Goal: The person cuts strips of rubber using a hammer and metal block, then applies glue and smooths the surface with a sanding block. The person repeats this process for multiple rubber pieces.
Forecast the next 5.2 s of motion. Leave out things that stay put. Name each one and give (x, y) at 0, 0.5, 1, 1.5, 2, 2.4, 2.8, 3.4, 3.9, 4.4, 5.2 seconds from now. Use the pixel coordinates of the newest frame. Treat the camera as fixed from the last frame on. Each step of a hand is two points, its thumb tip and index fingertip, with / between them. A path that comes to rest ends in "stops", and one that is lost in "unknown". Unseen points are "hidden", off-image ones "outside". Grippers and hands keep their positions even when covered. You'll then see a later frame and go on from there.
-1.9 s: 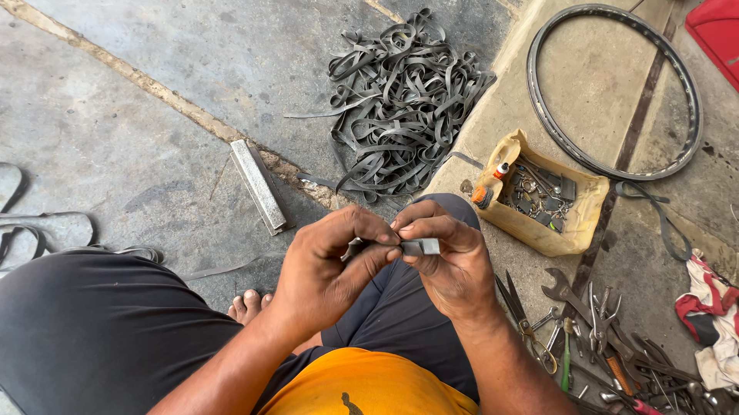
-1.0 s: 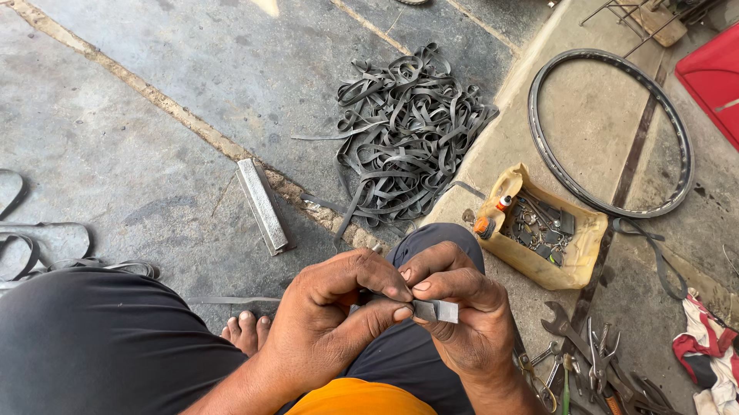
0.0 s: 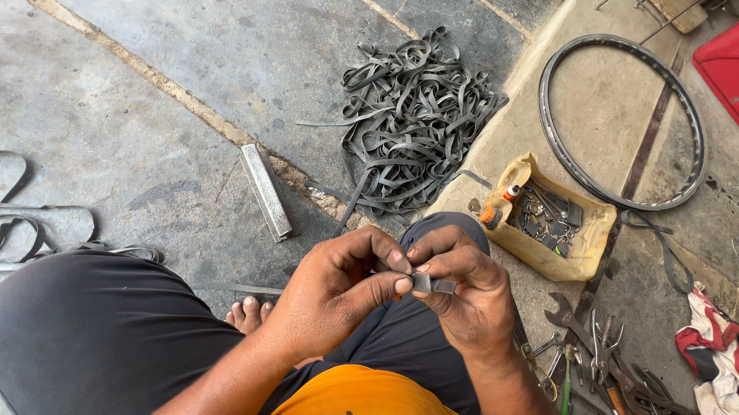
long grey rubber strip: (398, 277) (384, 244) (377, 248) (377, 250) (378, 247) (378, 242) (313, 192) (275, 179) (286, 180) stops
grey rubber strip: (420, 281) (423, 250) (393, 250) (391, 251) (391, 250) (413, 239) (374, 197) (320, 150) (331, 151) (339, 138) (330, 147)
steel hammer: hidden hidden hidden hidden hidden hidden (342, 263) (338, 256) (344, 233) (300, 145) (291, 163)
left hand: (406, 284)/(401, 271) (366, 246)/(368, 242) (371, 252)/(383, 242) (370, 254)/(382, 244) (369, 256)/(382, 245) (373, 252)/(384, 242) (297, 193)/(293, 190) (275, 187)/(271, 189) (284, 185)/(276, 197) (283, 186)/(277, 189) (282, 192)/(278, 189)
right hand: (416, 294)/(423, 273) (428, 255)/(427, 243) (400, 252)/(405, 246) (396, 251)/(400, 245) (393, 250)/(398, 244) (389, 242)/(411, 216) (401, 216)/(398, 196) (337, 260)/(335, 260) (338, 247)/(342, 248) (313, 167)/(324, 168) (304, 186)/(310, 171)

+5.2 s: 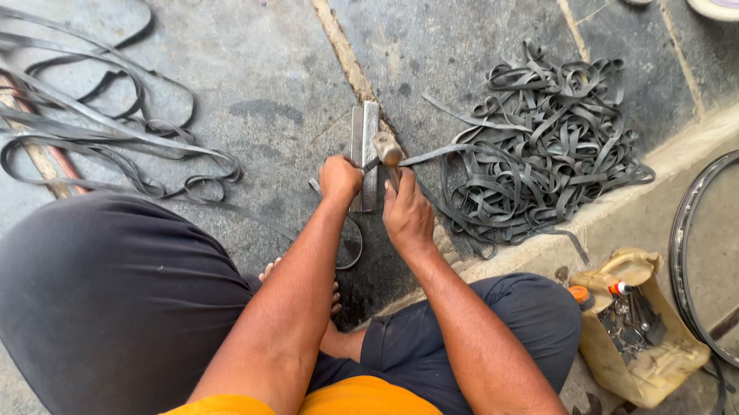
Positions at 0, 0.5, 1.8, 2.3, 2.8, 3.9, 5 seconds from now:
long grey rubber strip: (367, 166) (367, 168) (364, 173) (366, 174) (365, 174) (366, 166) (421, 200)
grey rubber strip: (430, 156) (431, 157) (429, 161) (430, 161) (428, 163) (426, 164) (498, 304)
steel hammer: (393, 169) (394, 171) (389, 177) (391, 182) (388, 181) (403, 203) (421, 274)
left hand: (358, 175)/(356, 169) (359, 176)/(356, 172) (353, 175)/(354, 171) (354, 175)/(354, 170) (353, 176)/(355, 171) (355, 173)/(353, 170) (316, 157)/(302, 134)
right hand: (389, 192)/(402, 179) (389, 193)/(402, 177) (390, 192)/(401, 178) (395, 195)/(402, 180) (390, 198)/(401, 183) (413, 221)/(416, 213) (510, 250)/(506, 257)

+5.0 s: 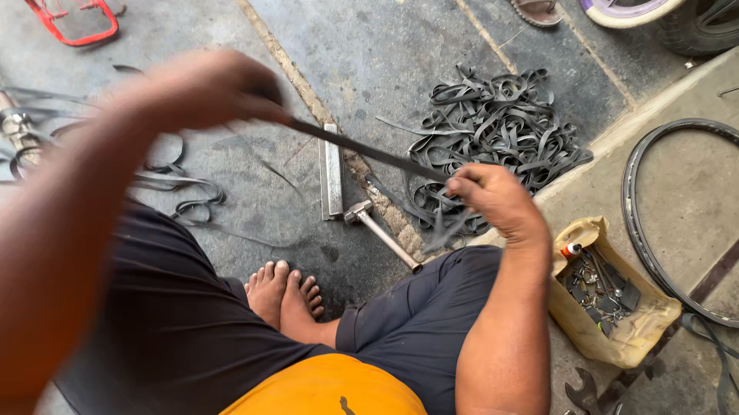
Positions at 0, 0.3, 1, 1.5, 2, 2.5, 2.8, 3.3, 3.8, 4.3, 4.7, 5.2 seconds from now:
long grey rubber strip: (364, 150) (267, 115) (298, 161) (270, 148) (356, 195) (257, 156) (315, 210) (350, 198) (344, 199) (357, 203) (371, 192) (128, 159)
grey rubber strip: (445, 225) (426, 167) (358, 177) (378, 169) (366, 200) (341, 176) hidden hidden hidden hidden hidden hidden
grey rubber strip: hidden hidden hidden hidden hidden hidden hidden hidden (497, 166) (524, 138) (651, 156) (415, 190)
left hand: (271, 121)/(261, 112) (175, 98)/(158, 66) (208, 140)/(196, 141) (147, 142)/(160, 123) (341, 200)/(323, 199) (135, 136)/(118, 125) (308, 224)/(309, 193) (348, 199)/(338, 204) (340, 197)/(354, 184) (340, 200)/(358, 209) (362, 191)/(374, 192) (392, 210)/(394, 189)
right hand: (449, 184)/(450, 193) (460, 182)/(458, 186) (387, 190)/(387, 192) (415, 179)/(417, 175) (380, 206)/(381, 209) (390, 192)/(384, 191) (314, 233)/(322, 220) (378, 179)/(378, 180) (480, 187)/(490, 177) (531, 132)/(538, 129) outside (436, 180)/(426, 159)

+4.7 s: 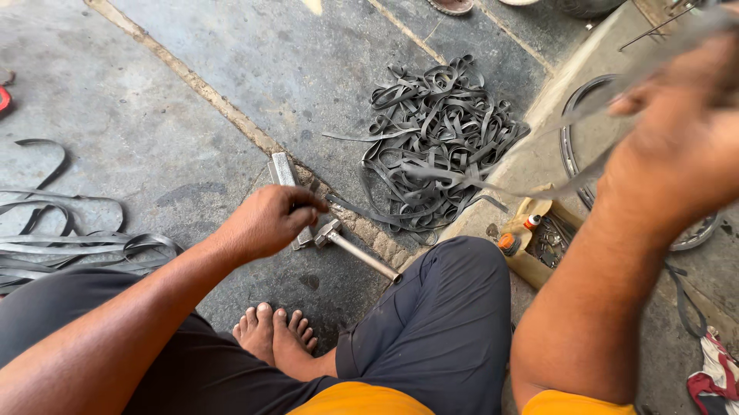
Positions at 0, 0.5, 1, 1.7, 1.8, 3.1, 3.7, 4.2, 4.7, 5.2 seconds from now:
long grey rubber strip: (321, 210) (28, 251) (44, 248) (37, 245) (27, 247) (54, 236) (52, 241) (56, 244) (64, 241) (62, 240)
grey rubber strip: (566, 121) (361, 199) (405, 180) (344, 206) (318, 207) (343, 193) (335, 198) (343, 203) (352, 198) (354, 204)
left hand: (310, 212)/(324, 209) (342, 226)/(341, 202) (305, 216)/(299, 213) (318, 214)/(316, 224) (320, 202)/(322, 215) (334, 204)/(333, 213) (336, 204)/(333, 213) (335, 196)/(347, 199) (344, 207)/(353, 220) (346, 213)/(353, 221)
right hand: (691, 34)/(682, 34) (379, 185)/(363, 167) (508, 155)/(509, 147) (373, 201)/(379, 185) (331, 227)/(329, 209) (352, 190)/(345, 200) (344, 198)/(343, 207) (346, 203)/(343, 207) (371, 180)/(358, 201) (370, 178)/(354, 207)

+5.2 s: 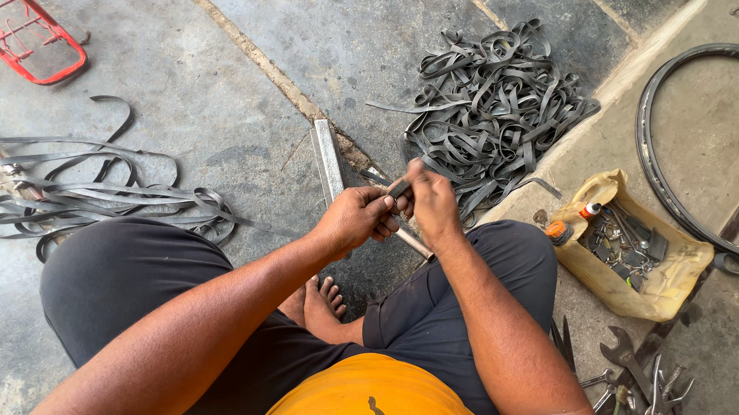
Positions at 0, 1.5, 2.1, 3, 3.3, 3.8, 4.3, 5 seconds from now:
long grey rubber strip: (127, 198) (137, 201) (141, 205) (261, 218) (240, 222) (193, 211) (178, 208) (197, 203)
grey rubber strip: (398, 188) (390, 176) (381, 163) (423, 244) (444, 257) (434, 253) (433, 243) (442, 254)
steel hammer: (404, 235) (404, 235) (375, 233) (384, 204) stops
dark grey sanding block: hidden hidden hidden (572, 293) (551, 268) (475, 261) (468, 283) (481, 292)
left hand: (390, 197)/(395, 205) (382, 182)/(390, 191) (374, 169)/(384, 184) (425, 251)/(432, 237) (436, 264)/(457, 241) (430, 260)/(446, 245) (426, 254)/(435, 246) (431, 264)/(438, 255)
right hand: (419, 161)/(397, 191) (396, 199)/(406, 203) (378, 251)/(386, 249) (552, 301)/(584, 305) (522, 265)/(552, 244) (510, 254)/(469, 233) (479, 278)/(492, 230) (497, 265)/(539, 227)

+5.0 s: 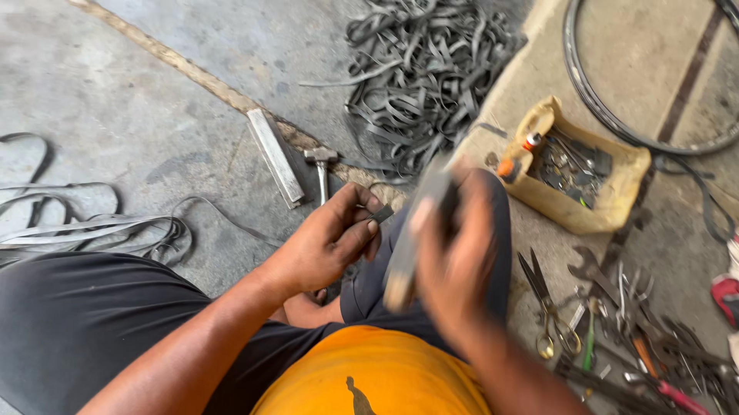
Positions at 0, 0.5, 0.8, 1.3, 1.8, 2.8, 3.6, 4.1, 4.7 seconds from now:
long grey rubber strip: (98, 228) (96, 230) (92, 230) (92, 225) (110, 227) (107, 232) (114, 231) (110, 233) (107, 233)
grey rubber strip: (381, 214) (372, 222) (386, 222) (376, 214) (381, 219) (377, 231) (373, 229) (375, 229) (385, 240)
dark grey sanding block: (417, 240) (389, 281) (436, 189) (429, 214) (410, 258) (398, 265) (397, 283) (394, 288) (419, 209)
left hand: (373, 227)/(378, 217) (371, 234)/(378, 224) (378, 234)/(385, 225) (370, 230)/(376, 222) (373, 228)/(383, 220) (381, 242)/(394, 227) (376, 238)/(384, 228) (379, 240)/(385, 232) (387, 251)/(395, 238)
right hand: (422, 210)/(458, 163) (387, 242)/(422, 189) (440, 177)/(477, 143) (433, 192)/(468, 153) (414, 231)/(445, 185) (392, 236)/(427, 185) (396, 256)/(428, 204) (396, 259)/(424, 207) (419, 184)/(450, 148)

